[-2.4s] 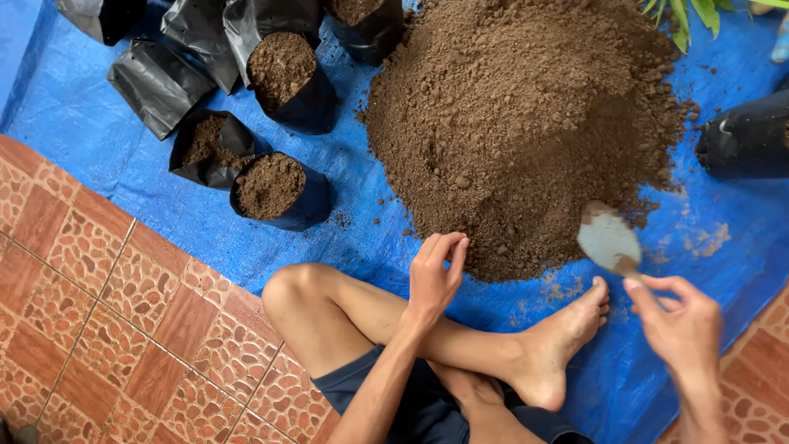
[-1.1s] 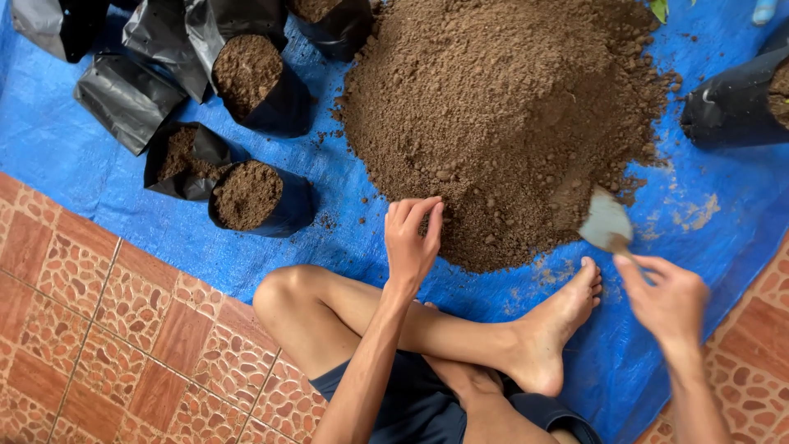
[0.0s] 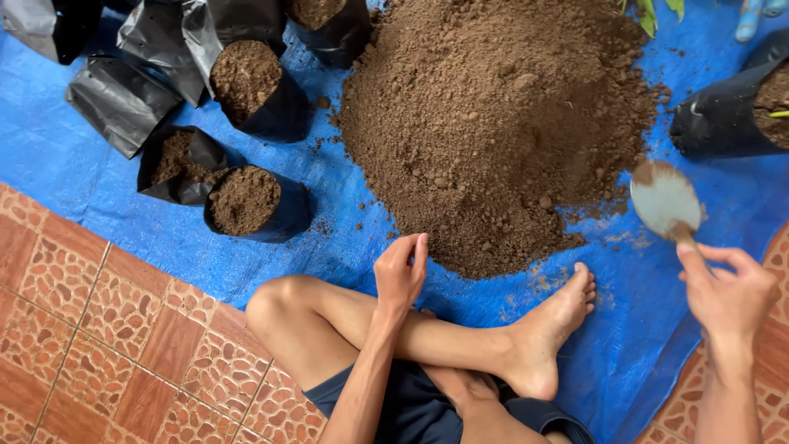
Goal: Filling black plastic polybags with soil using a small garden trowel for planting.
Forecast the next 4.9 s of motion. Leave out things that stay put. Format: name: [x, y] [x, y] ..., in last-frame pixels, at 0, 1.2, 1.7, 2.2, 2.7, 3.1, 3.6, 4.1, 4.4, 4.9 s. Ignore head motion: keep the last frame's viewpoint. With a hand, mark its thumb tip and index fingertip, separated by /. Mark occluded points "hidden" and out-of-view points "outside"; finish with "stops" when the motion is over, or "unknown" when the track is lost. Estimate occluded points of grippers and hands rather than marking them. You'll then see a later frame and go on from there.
blue-handled garden trowel: [679, 229] [580, 203] [580, 203] [580, 203] [579, 204] [577, 199] [592, 192] [639, 189] [553, 198] [555, 181]
yellow-handled scraper: hidden hidden hidden [650, 163] [424, 147] [432, 126] [433, 122] [397, 127] [406, 140] [415, 128]
left hand: [423, 239]/[421, 238] [421, 235]/[419, 243] [417, 237]/[417, 245] [551, 226]/[563, 177] [449, 135]/[439, 128] [455, 98]/[447, 134] [417, 99]/[419, 128] [351, 95]/[363, 121] [369, 107]/[377, 131] [371, 90]/[380, 116]

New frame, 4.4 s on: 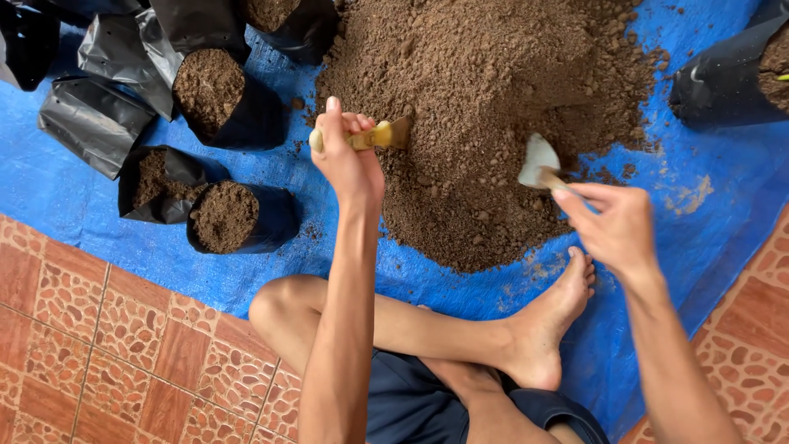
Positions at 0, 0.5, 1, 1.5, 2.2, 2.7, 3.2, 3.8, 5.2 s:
blue-handled garden trowel: [549, 179] [546, 162] [591, 124] [572, 178] [562, 172] [588, 103] [628, 179] [588, 152] [553, 183]
yellow-handled scraper: [375, 136] [381, 122] [381, 87] [361, 130] [370, 143] [366, 102] [332, 144] [360, 136] [346, 155]
left hand: [331, 105]/[343, 129] [328, 87]/[341, 114] [343, 38]/[364, 79] [313, 92]/[325, 120] [318, 111]/[332, 137] [307, 48]/[331, 90] [280, 110]/[290, 131] [304, 101]/[311, 122] [311, 118]/[313, 137]
right hand: [562, 197]/[566, 185] [562, 182]/[565, 168] [612, 158]/[631, 132] [584, 196]/[598, 192] [579, 192]/[585, 181] [612, 134]/[634, 111] [657, 194]/[666, 192] [608, 167]/[618, 160] [564, 194]/[571, 192]

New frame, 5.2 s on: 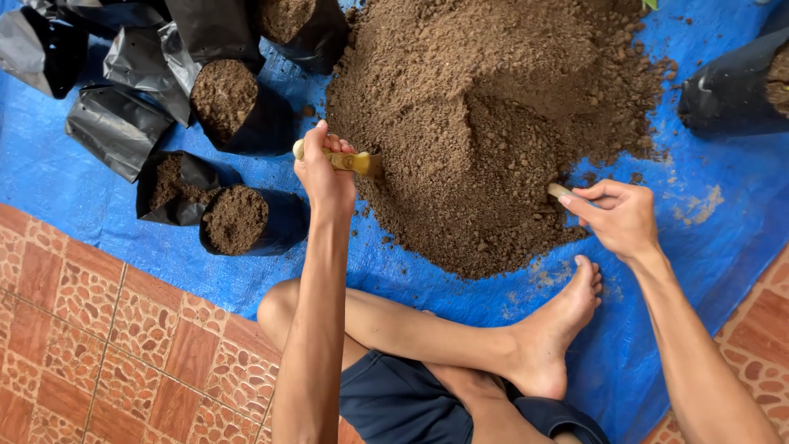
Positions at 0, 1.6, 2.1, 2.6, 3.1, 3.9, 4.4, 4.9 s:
blue-handled garden trowel: [558, 191] [627, 192] [573, 175] [581, 84] [680, 193] [581, 168] [577, 85] [681, 203]
yellow-handled scraper: [353, 162] [341, 158] [385, 149] [366, 34] [332, 151] [391, 143] [391, 71] [335, 188]
left hand: [319, 126]/[321, 144] [292, 132]/[291, 140] [335, 119]/[338, 126] outside/[401, 27] [273, 121]/[276, 129] [345, 111]/[350, 126] [338, 14]/[359, 42] [286, 154]/[292, 180]
right hand: [569, 203]/[575, 201] [665, 204]/[669, 197] [600, 194]/[608, 184] [612, 98]/[625, 81] [723, 204]/[735, 204] [609, 184]/[617, 175] [601, 91]/[619, 76] [715, 232]/[713, 223]

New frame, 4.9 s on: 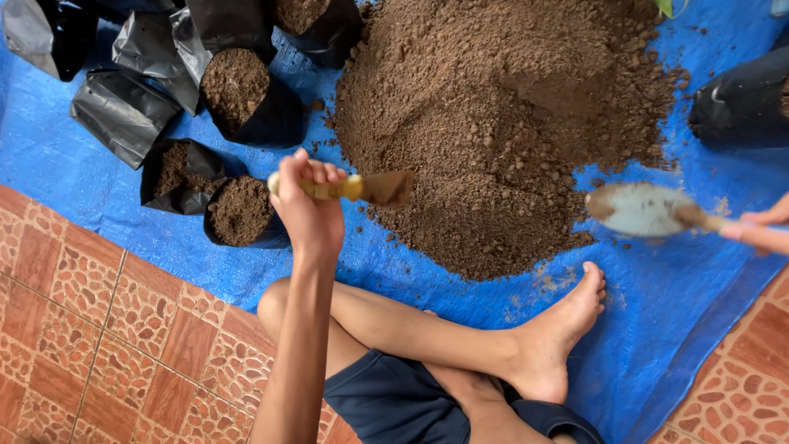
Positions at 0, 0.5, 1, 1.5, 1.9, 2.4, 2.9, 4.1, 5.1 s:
blue-handled garden trowel: [688, 216] [548, 222] [582, 194] [592, 122] [622, 103] [579, 205] [580, 180] [526, 246] [608, 82]
yellow-handled scraper: [349, 187] [387, 195] [402, 169] [418, 104] [413, 108] [381, 172] [384, 151] [389, 222] [411, 68]
left hand: [301, 151]/[306, 177] [347, 172]/[349, 186] [350, 139]/[353, 160] [370, 57]/[382, 79] [373, 65]/[384, 95] [338, 146]/[340, 158] [326, 125]/[333, 146] [354, 196]/[355, 216] [372, 19]/[381, 54]
right hand: [721, 246]/[720, 237] [570, 235]/[575, 228] [615, 217]/[621, 202] [619, 140]/[637, 127] [642, 147]/[665, 124] [610, 230]/[616, 219] [611, 214]/[624, 206] [546, 258]/[550, 250] [628, 114]/[654, 111]

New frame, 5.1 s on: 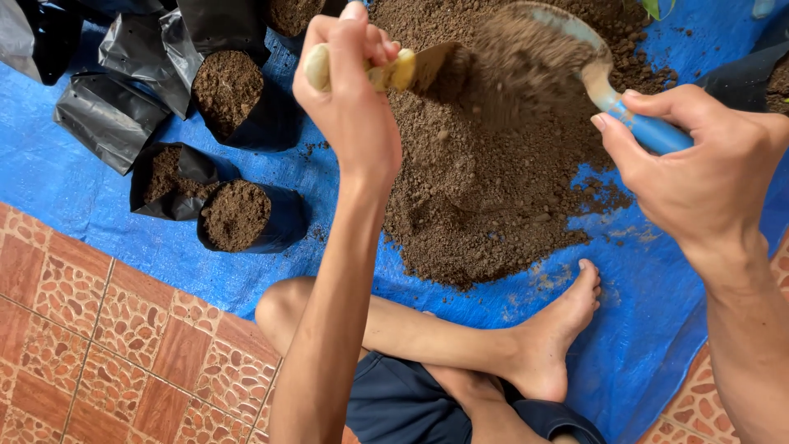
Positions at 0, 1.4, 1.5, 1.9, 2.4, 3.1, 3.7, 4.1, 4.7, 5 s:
blue-handled garden trowel: [595, 79] [579, 177] [589, 153] [625, 72] [585, 227] [557, 190] [640, 66] [599, 189] [534, 200] [572, 172]
yellow-handled scraper: [396, 70] [398, 149] [402, 128] [388, 84] [370, 222] [388, 172] [342, 101] [346, 204] [365, 201] [363, 169]
left hand: [353, 22]/[365, 57] [350, 117]/[357, 144] [352, 90]/[359, 119] [344, 39]/[356, 76] [334, 194]/[335, 208] [333, 143]/[340, 165] [281, 71]/[300, 98] [300, 184]/[307, 193] [318, 176]/[325, 200] [299, 143]/[309, 168]
right hand: [615, 111]/[641, 108] [608, 199]/[620, 186] [618, 176]/[634, 163] [646, 120]/[675, 105] [622, 248]/[625, 236] [589, 211]/[595, 199] [663, 128]/[693, 111] [630, 213]/[634, 201] [554, 212]/[560, 199] [598, 193]/[605, 184]

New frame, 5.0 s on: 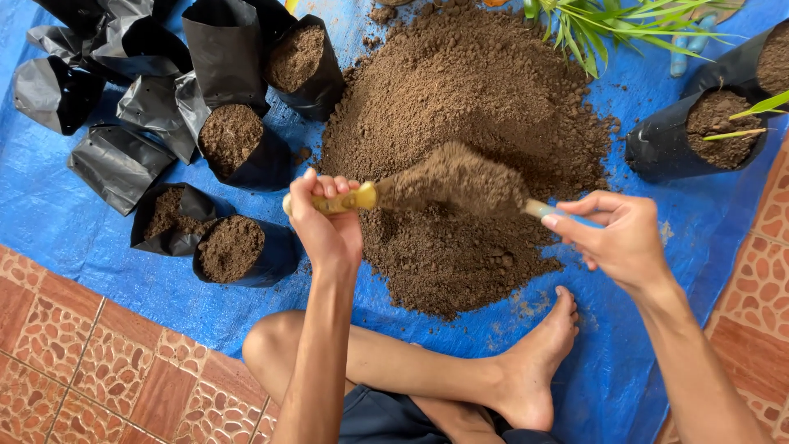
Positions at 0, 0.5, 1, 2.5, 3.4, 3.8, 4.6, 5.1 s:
blue-handled garden trowel: [533, 207] [540, 135] [617, 240] [563, 118] [508, 263] [534, 196] [601, 264] [493, 270]
yellow-handled scraper: [360, 197] [377, 138] [327, 247] [373, 116] [385, 251] [371, 184] [343, 268] [370, 268]
left hand: [309, 174]/[316, 194] [334, 106]/[340, 131] [287, 221]/[294, 238] [336, 77]/[344, 105] [350, 227]/[351, 242] [324, 155]/[331, 176] [318, 237]/[320, 253] [333, 242]/[336, 263]
right hand: [554, 224]/[560, 217] [559, 162]/[573, 152] [652, 260]/[658, 254] [585, 147]/[604, 133] [529, 273]/[529, 266] [563, 216]/[568, 206] [638, 276]/[636, 266] [517, 281]/[517, 270]

